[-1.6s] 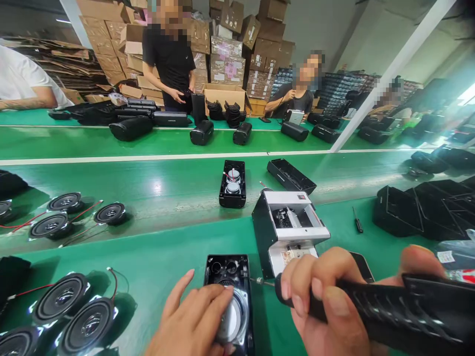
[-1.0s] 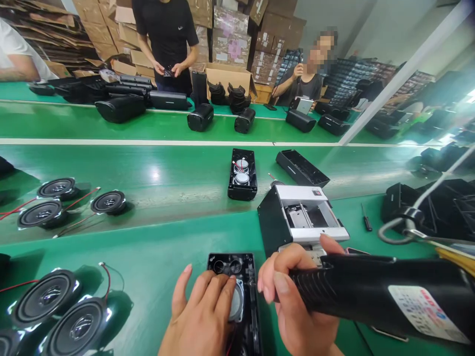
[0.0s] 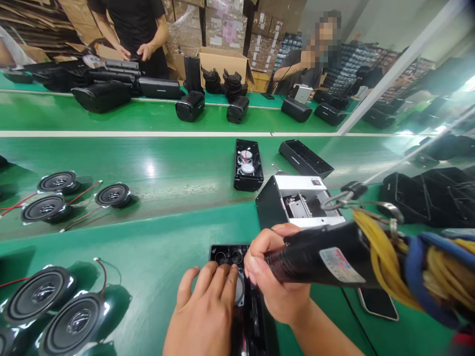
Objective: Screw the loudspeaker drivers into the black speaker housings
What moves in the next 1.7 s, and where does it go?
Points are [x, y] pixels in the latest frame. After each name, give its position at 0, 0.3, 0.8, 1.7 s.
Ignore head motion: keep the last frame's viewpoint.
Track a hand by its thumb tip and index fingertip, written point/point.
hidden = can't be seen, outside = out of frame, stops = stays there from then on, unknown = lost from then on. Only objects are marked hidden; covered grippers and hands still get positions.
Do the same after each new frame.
black electric screwdriver: [327, 257] [306, 248] [394, 284] outside
left hand: [221, 292]/[235, 271] [222, 290]/[234, 271] [217, 287]/[232, 267] [228, 297]/[245, 268]
right hand: [250, 255]/[263, 234] [244, 254]/[257, 239] [287, 265]/[323, 230] [346, 332]/[423, 298]

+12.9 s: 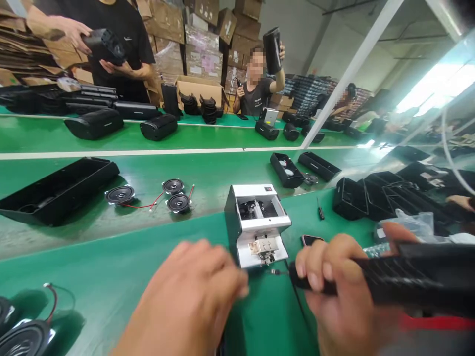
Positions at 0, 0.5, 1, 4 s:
black electric screwdriver: [397, 279] [350, 245] [299, 328] outside
black speaker housing with two drivers: hidden [199, 319] [202, 327] [206, 312]
left hand: [241, 273]/[244, 289] outside/[187, 341] outside/[201, 333] [185, 354]/[215, 314]
right hand: [338, 254]/[394, 230] [287, 249]/[307, 229] [262, 336]/[302, 275] outside/[306, 329]

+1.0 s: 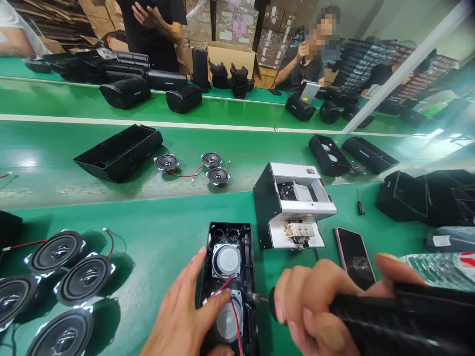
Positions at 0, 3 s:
black electric screwdriver: [390, 321] outside
black speaker housing with two drivers: [228, 287] [233, 276]
left hand: [202, 332]/[229, 292] [214, 304]/[241, 279]
right hand: [328, 316]/[389, 263] outside/[373, 320]

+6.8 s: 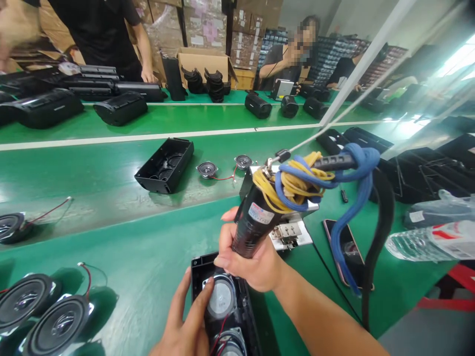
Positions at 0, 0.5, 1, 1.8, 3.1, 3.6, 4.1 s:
black electric screwdriver: [256, 218] [259, 236] [435, 223] [335, 304] [315, 306] [373, 260] [427, 216]
black speaker housing with two drivers: hidden hidden [227, 302] [230, 309] [230, 309] [222, 304] [222, 292]
right hand: [205, 269]/[218, 229] [212, 266]/[233, 231] [314, 216]/[356, 192] [277, 288]/[311, 255] [246, 306]/[268, 283] unknown

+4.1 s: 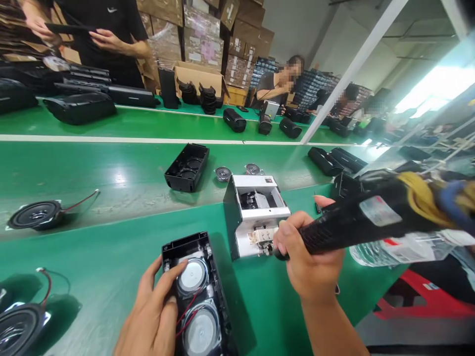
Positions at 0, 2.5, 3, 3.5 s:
black electric screwdriver: [356, 221] [390, 282] [337, 248] [308, 341]
right hand: [278, 223]/[306, 203] [294, 264]/[322, 229] [286, 250]/[308, 221] [275, 339]/[314, 312]

